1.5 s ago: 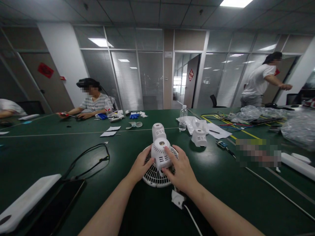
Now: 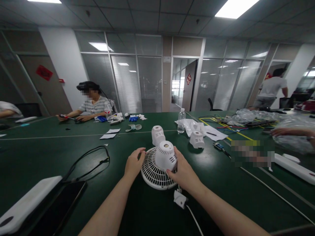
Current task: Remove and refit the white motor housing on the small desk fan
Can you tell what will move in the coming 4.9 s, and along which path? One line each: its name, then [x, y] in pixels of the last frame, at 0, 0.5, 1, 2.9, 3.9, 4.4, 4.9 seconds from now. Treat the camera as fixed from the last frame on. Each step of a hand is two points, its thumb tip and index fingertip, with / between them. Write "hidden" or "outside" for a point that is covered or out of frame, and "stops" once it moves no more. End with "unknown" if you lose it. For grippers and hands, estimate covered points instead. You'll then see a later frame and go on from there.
small white desk fan: [160, 170] [220, 169] [223, 170] [155, 170] stops
white motor housing: [166, 156] [230, 158] [208, 130] [196, 134] stops
white motor housing: [158, 134] [158, 134] [158, 134] [158, 134] [157, 133] [165, 137] [159, 156]
left hand: [144, 152]/[146, 148] [146, 155]/[149, 152] [146, 156]/[149, 153] [149, 156]/[151, 151] stops
right hand: [170, 169]/[175, 146] [228, 170]/[243, 152] [208, 139]/[220, 126] unknown

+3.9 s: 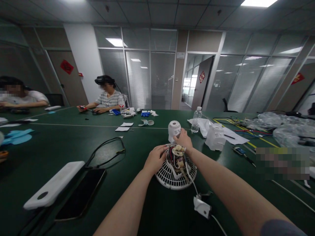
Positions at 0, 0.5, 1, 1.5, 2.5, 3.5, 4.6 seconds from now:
small white desk fan: [176, 168] [177, 167] [178, 169] [178, 170] [178, 170] [248, 174] [249, 174]
white motor housing: [174, 130] [188, 135] [182, 155] [183, 156] [182, 155] [257, 163] [220, 133]
left hand: [167, 152]/[169, 147] [167, 152]/[169, 147] [168, 151]/[171, 147] [169, 154]/[174, 149] [168, 156]/[173, 153] [164, 154]/[168, 150] [164, 155]/[168, 152]
right hand: [175, 135]/[180, 130] [192, 144]/[197, 135] [182, 168]/[189, 145] [185, 170]/[191, 146] [184, 170]/[192, 146] [255, 175]/[275, 158] [218, 138]/[229, 127]

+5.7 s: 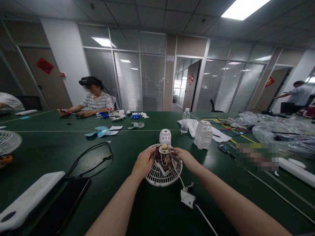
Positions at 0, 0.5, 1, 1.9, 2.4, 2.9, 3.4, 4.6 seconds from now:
small white desk fan: [163, 165] [163, 165] [163, 166] [162, 167] [161, 167] [170, 166] [228, 170] [227, 170]
white motor housing: [165, 137] [165, 136] [169, 140] [166, 155] [166, 154] [177, 153] [241, 162] [207, 126]
left hand: [154, 156]/[159, 149] [153, 154]/[158, 148] [153, 155]/[157, 149] [153, 153]/[157, 148] [146, 151]/[148, 148] [144, 153]/[146, 148] [146, 155]/[146, 150] [148, 154]/[149, 150]

